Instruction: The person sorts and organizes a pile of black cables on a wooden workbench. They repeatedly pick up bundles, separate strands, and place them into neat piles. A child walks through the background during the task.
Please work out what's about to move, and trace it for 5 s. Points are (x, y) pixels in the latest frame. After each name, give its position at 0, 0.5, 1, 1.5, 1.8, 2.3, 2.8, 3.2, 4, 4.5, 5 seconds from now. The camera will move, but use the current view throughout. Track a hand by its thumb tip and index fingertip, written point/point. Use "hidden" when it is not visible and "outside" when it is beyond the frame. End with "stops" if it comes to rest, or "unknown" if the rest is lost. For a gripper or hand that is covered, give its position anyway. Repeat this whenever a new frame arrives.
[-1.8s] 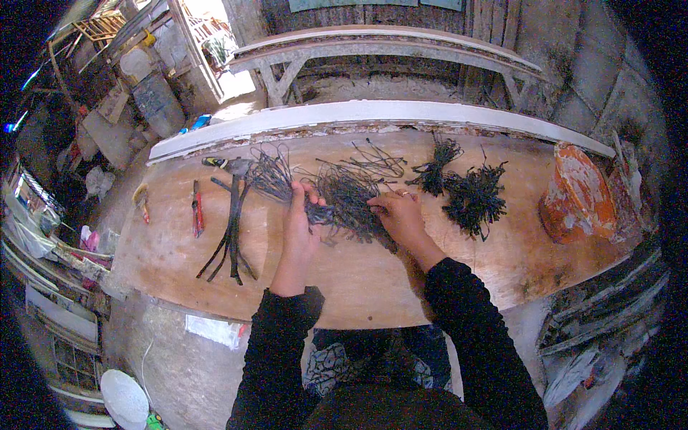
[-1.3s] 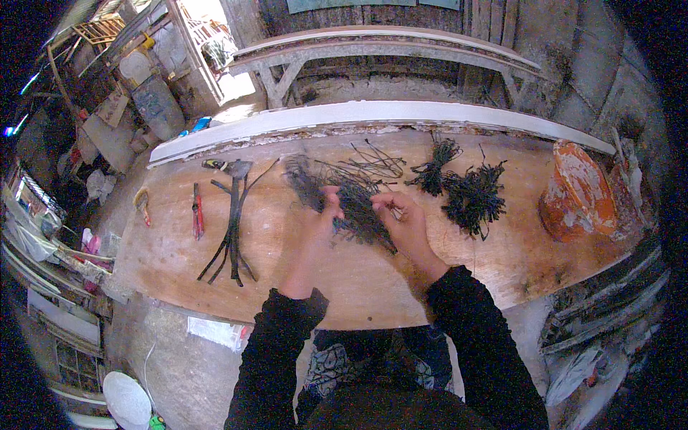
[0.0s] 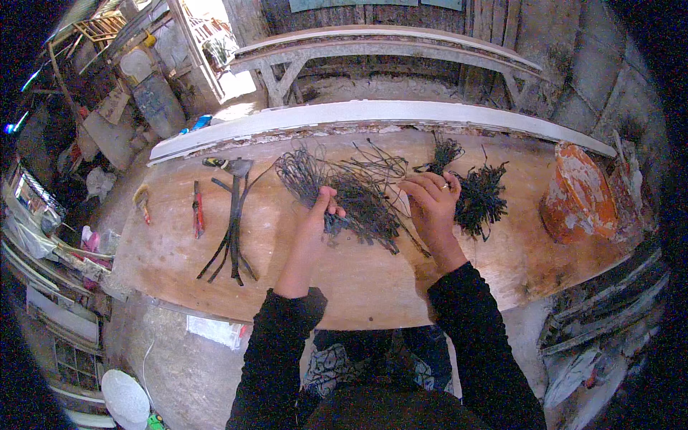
bundle of looped black cords: (312, 191) (342, 202) (345, 205) (296, 188) (291, 188) (342, 198) (280, 187) (277, 190) (298, 186) (283, 188) (306, 186)
left hand: (324, 189)/(334, 194) (359, 211)/(365, 213) (375, 221)/(377, 223) (285, 184)/(313, 198) (290, 184)/(308, 202) (362, 207)/(361, 206) (289, 182)/(302, 187) (289, 183)/(299, 186) (309, 186)/(322, 178) (297, 183)/(304, 183) (324, 187)/(334, 184)
right hand: (412, 190)/(404, 183) (382, 215)/(377, 207) (385, 209)/(382, 202) (415, 218)/(419, 213) (425, 194)/(429, 192) (365, 228)/(363, 225) (370, 211)/(364, 203) (373, 215)/(369, 209) (389, 205)/(389, 200) (392, 203)/(397, 193) (404, 188)/(406, 178)

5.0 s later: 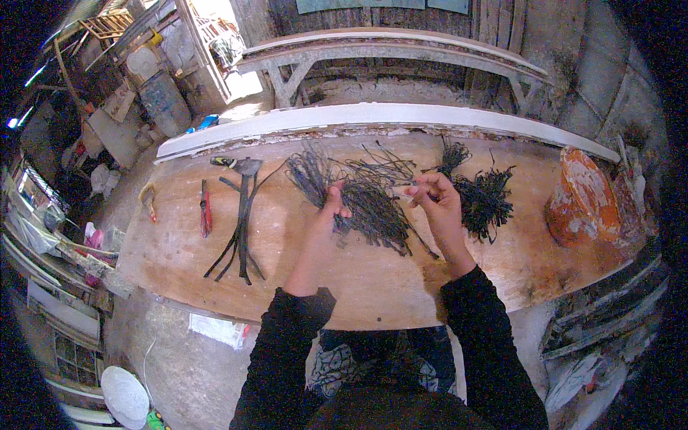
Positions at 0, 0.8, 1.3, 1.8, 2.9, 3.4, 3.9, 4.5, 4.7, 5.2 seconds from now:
bundle of looped black cords: (316, 187) (305, 190) (313, 194) (327, 188) (327, 192) (330, 189) (320, 188) (324, 185) (327, 185) (345, 192)
single black cord loop: (385, 189) (384, 187) (350, 213) (369, 201) (347, 214) (350, 212) (350, 216) (375, 213) (393, 162) (364, 185)
left hand: (335, 188)/(344, 185) (316, 186)/(332, 189) (324, 190)/(336, 191) (338, 197)/(352, 193) (341, 193)/(351, 202) (328, 196)/(350, 198) (337, 192)/(343, 197) (342, 194)/(349, 193) (353, 198)/(354, 187) (364, 208)/(368, 210)
right hand: (413, 190)/(416, 180) (419, 185)/(419, 181) (379, 219)/(382, 213) (393, 209)/(396, 199) (371, 232)/(366, 219) (371, 228)/(373, 222) (372, 227)/(373, 226) (406, 210)/(399, 212) (417, 193)/(409, 191) (377, 223)/(377, 220)

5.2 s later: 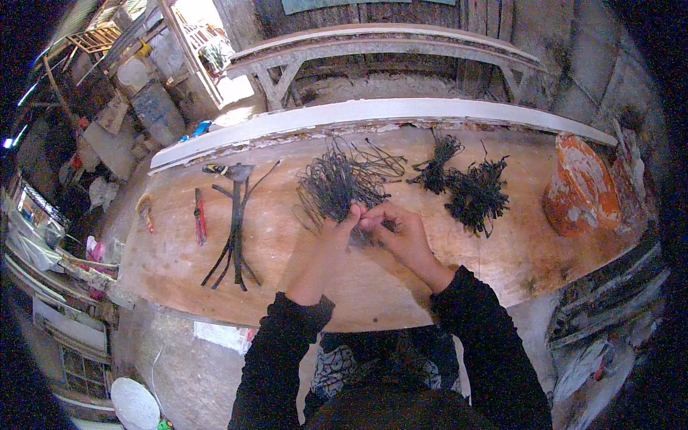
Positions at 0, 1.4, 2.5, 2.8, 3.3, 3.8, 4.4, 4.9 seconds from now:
bundle of looped black cords: (334, 193) (307, 191) (296, 189) (328, 193) (328, 192) (325, 192) (336, 192) (328, 192)
single black cord loop: hidden (365, 203) (406, 157) (352, 182) (356, 187) (359, 185) (368, 174) (396, 167)
left hand: (354, 209)/(359, 210) (325, 195)/(335, 192) (317, 194)/(325, 188) (356, 208)/(361, 202) (354, 209)/(356, 210) (353, 207)/(355, 209) (364, 211)/(360, 206) (357, 208)/(354, 203)
right hand: (368, 223)/(368, 220) (384, 207)/(383, 199) (410, 187)/(404, 179) (375, 215)/(371, 207) (370, 218)/(372, 217) (374, 215)/(374, 213) (370, 220)/(369, 218) (388, 205)/(389, 202)

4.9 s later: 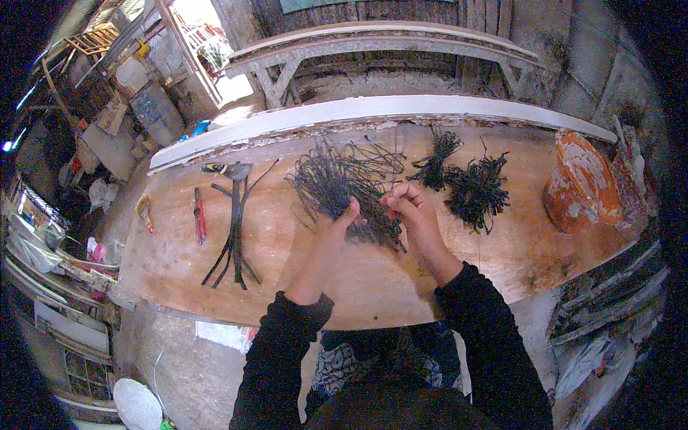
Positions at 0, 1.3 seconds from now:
bundle of looped black cords: (328, 189) (293, 186)
left hand: (357, 205)/(354, 200) (312, 189)/(321, 194)

